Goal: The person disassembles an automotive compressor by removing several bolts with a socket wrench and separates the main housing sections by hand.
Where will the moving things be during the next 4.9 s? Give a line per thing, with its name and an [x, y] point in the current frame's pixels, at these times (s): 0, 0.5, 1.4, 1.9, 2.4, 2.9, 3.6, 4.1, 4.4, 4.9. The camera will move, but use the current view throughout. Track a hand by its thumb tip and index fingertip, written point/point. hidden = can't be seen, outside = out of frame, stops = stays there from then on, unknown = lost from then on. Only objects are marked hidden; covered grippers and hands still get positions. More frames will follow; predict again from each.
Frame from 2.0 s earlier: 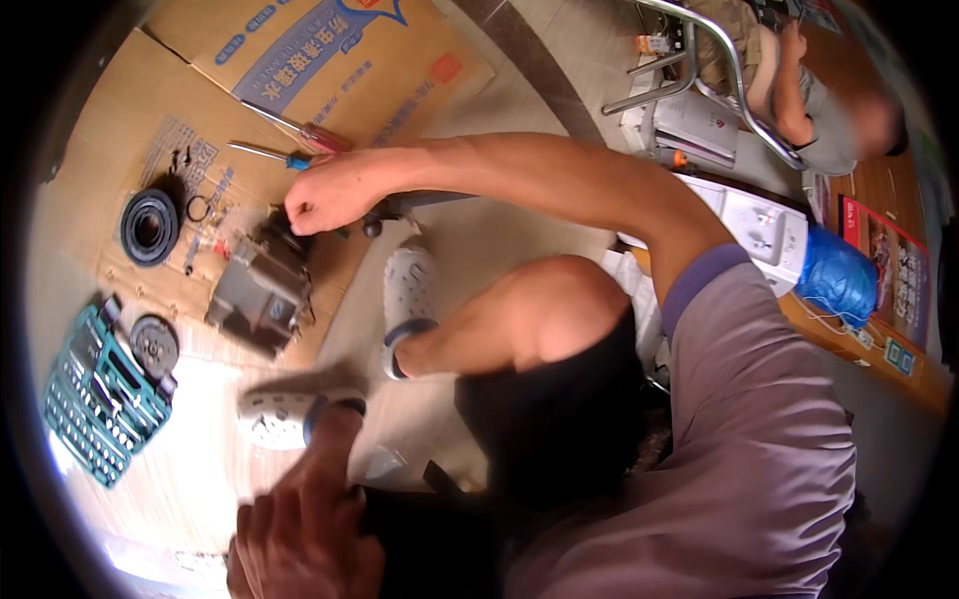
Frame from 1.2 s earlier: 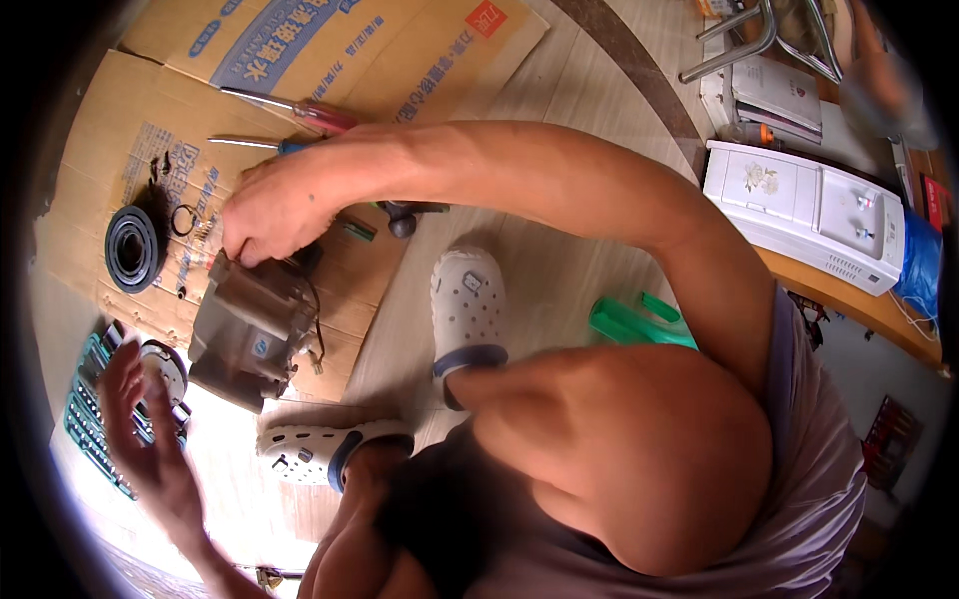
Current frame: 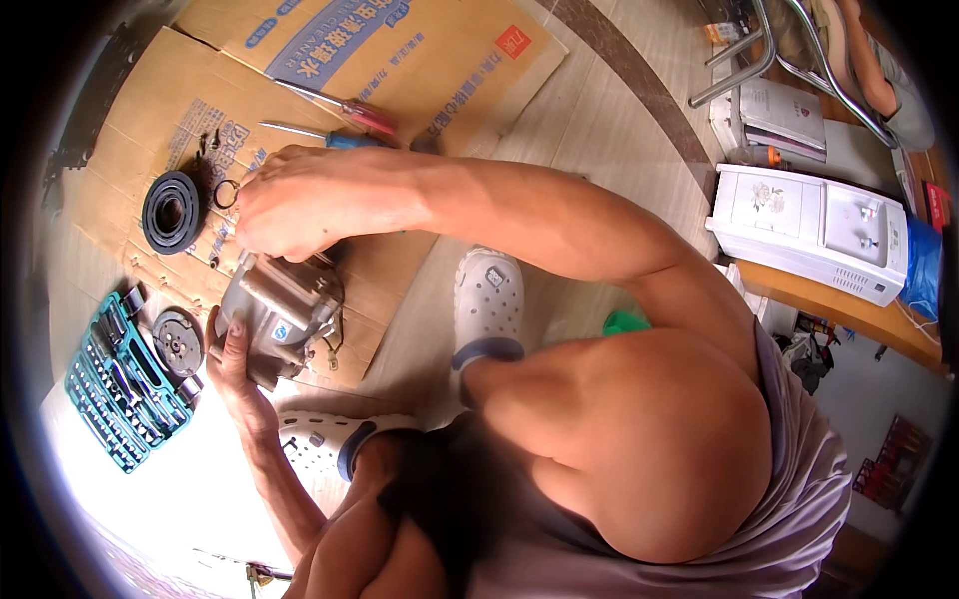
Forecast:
metal automotive compressor: [279, 311] [283, 293] [281, 297] [283, 295] [295, 288] stops
ratchet socket wrench with dark handle: hidden hidden hidden hidden hidden hidden [69, 321] [360, 147] [359, 199] [350, 230]
left hand: [233, 323]/[222, 303] [224, 324]/[233, 298] [218, 330]/[224, 301] [246, 312]/[213, 300] [186, 332]/[170, 324] [133, 375]/[130, 377] [102, 341]/[113, 324] [277, 227]/[289, 242] [221, 266]/[184, 248] [219, 298]/[197, 279]
right hand: [287, 237]/[280, 230] [351, 87]/[342, 78] [444, 210]/[445, 146] [476, 194]/[466, 159] [472, 197]/[463, 156] [469, 201]/[460, 161] [422, 158]/[420, 98] [314, 238]/[292, 212] [339, 199]/[350, 201] [312, 218]/[327, 213]

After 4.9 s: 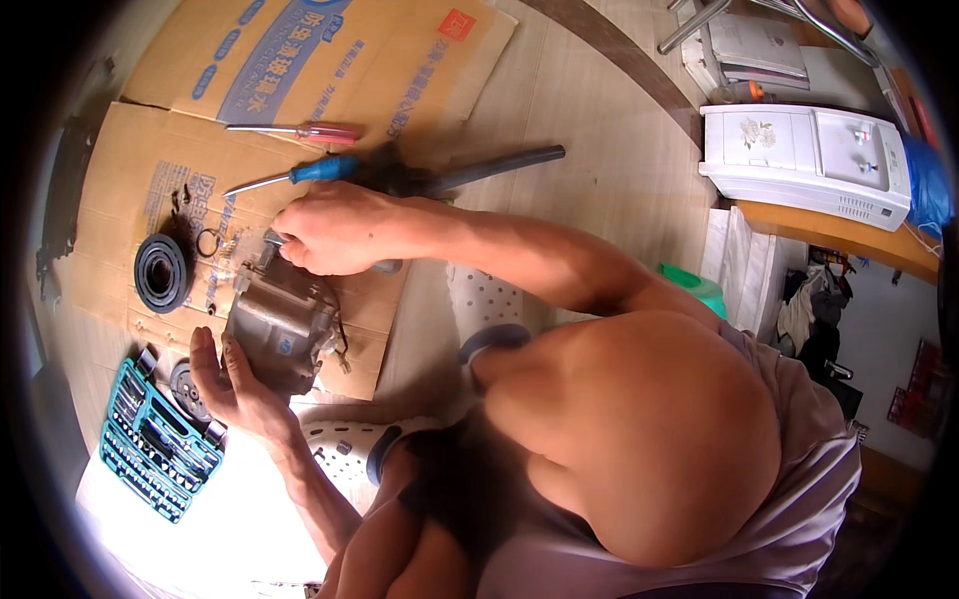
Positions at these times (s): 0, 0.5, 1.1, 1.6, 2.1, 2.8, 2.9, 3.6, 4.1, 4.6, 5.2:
metal automotive compressor: [282, 322] [278, 335] [273, 338] [276, 341] [274, 339] [276, 336] [276, 333] [275, 338] [282, 325] [274, 331] [281, 323]
ratchet socket wrench with dark handle: [330, 252] [323, 266] [327, 280] [288, 286] [298, 275] [322, 284] [322, 282] [294, 275] [336, 281] [322, 262] [339, 259]
left hand: [221, 343]/[198, 331] [225, 352]/[212, 340] [226, 352]/[218, 338] [224, 353]/[214, 339] [224, 354]/[215, 340] [225, 354]/[215, 338] [225, 353]/[215, 339] [226, 352]/[215, 337] [230, 350]/[219, 334] [234, 352]/[223, 334] [244, 340]/[236, 319]
right hand: [290, 250]/[305, 241] [283, 266]/[296, 253] [308, 274]/[289, 244] [269, 293]/[288, 286] [278, 288]/[284, 279] [306, 292]/[278, 237] [300, 292]/[277, 238] [276, 282]/[285, 272] [291, 282]/[304, 280] [328, 288]/[300, 244] [352, 282]/[319, 219]

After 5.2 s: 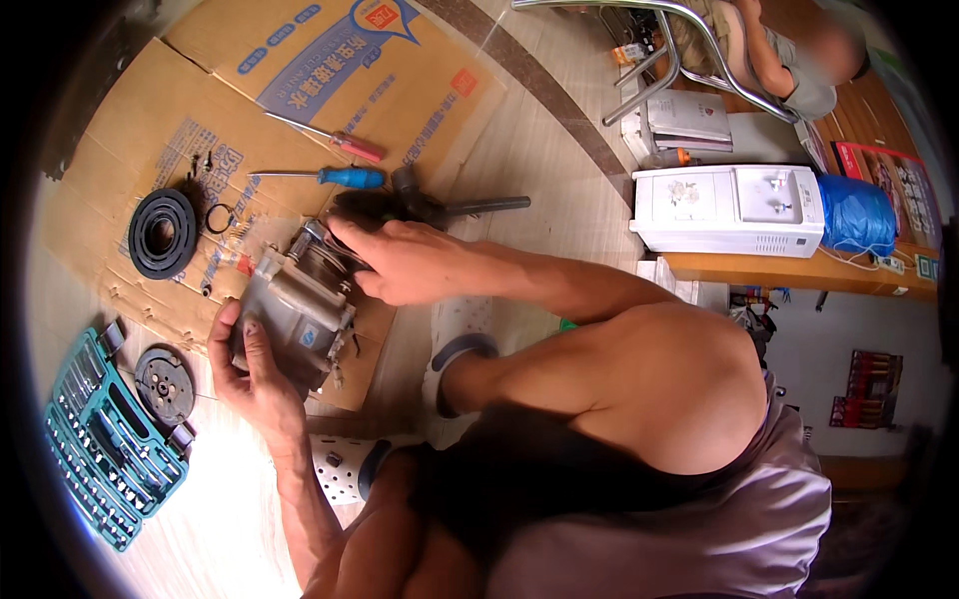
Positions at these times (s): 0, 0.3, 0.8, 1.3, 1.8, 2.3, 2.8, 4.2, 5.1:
metal automotive compressor: [297, 307] [296, 310] [294, 312] [291, 317] [292, 323] [295, 312] [296, 312] [288, 329] [285, 326]
ratchet socket wrench with dark handle: [357, 258] [354, 242] [392, 216] [373, 218] [340, 228] [341, 208] [306, 191] hidden [372, 235]
left hand: [248, 323]/[238, 303] [244, 322]/[233, 304] [238, 330]/[224, 313] [232, 338]/[216, 319] [237, 339]/[221, 319] [239, 334]/[224, 315] [239, 327]/[224, 311] [226, 336]/[214, 317] [230, 333]/[218, 314]
right hand: [369, 279]/[340, 219] [351, 251]/[330, 212] [375, 222]/[374, 219] [361, 230]/[361, 226] [335, 238]/[350, 235] [323, 216]/[342, 224] [289, 218]/[305, 217] [286, 267]/[279, 264] [290, 270]/[282, 265]

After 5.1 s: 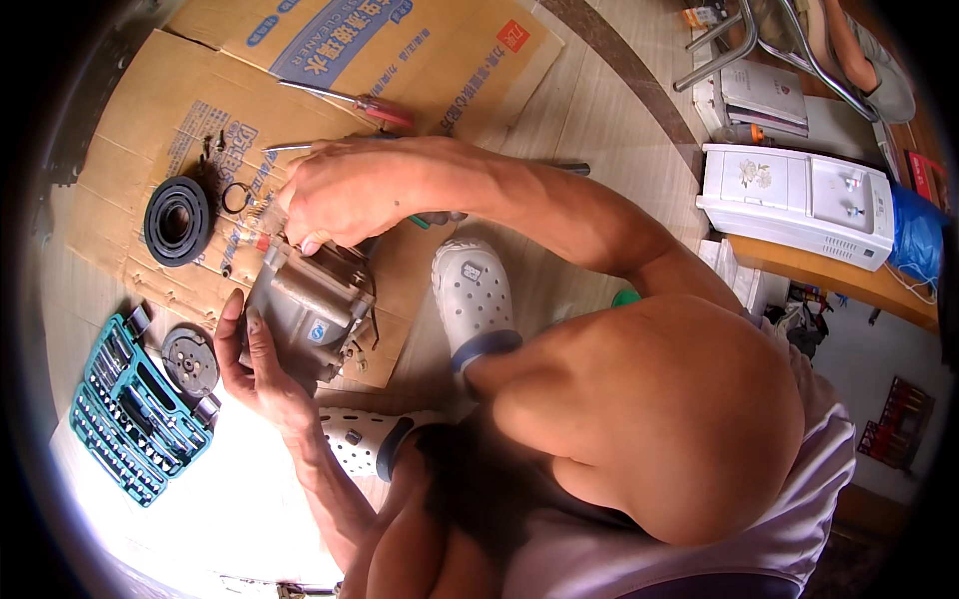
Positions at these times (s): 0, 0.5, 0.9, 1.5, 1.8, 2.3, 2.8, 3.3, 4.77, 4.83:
left hand: [249, 317]/[239, 295] [253, 318]/[242, 295] [261, 314]/[250, 291] [265, 315]/[253, 295] stops
right hand: [311, 250]/[306, 243] [310, 254]/[306, 245] [317, 239]/[302, 228] [512, 422]/[436, 393] [474, 308]/[383, 281] [418, 216]/[343, 191] [302, 189]/[263, 173] [324, 236]/[290, 234] [327, 231]/[310, 221] [326, 233]/[306, 221]

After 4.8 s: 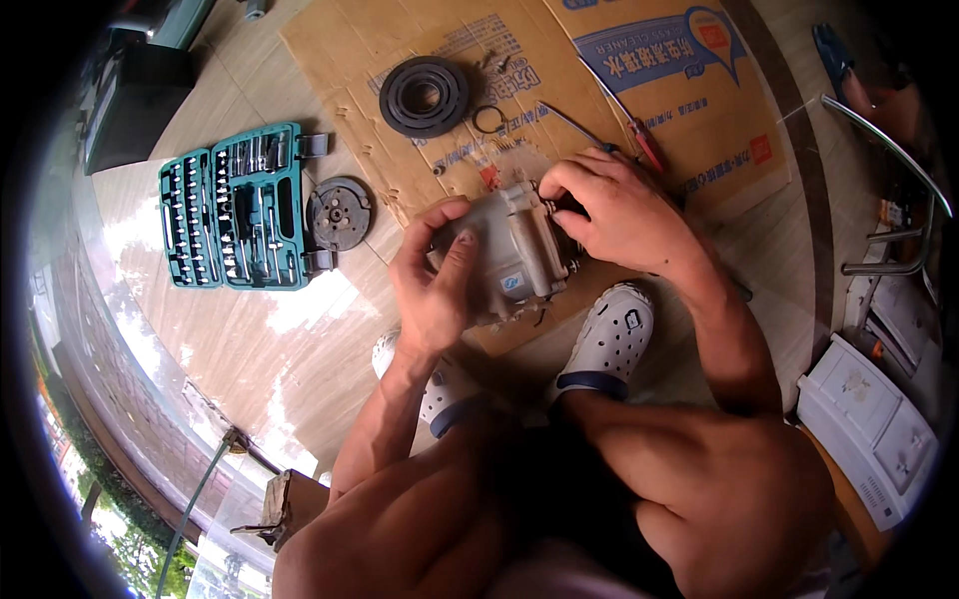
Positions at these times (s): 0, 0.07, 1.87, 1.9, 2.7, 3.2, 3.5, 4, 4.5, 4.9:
right hand: [563, 208]/[553, 189] [561, 210]/[550, 187] [544, 215]/[533, 196] [542, 220]/[532, 201] [532, 205]/[531, 197] [538, 214]/[535, 199] [543, 213]/[542, 192] [547, 211]/[544, 193] stops

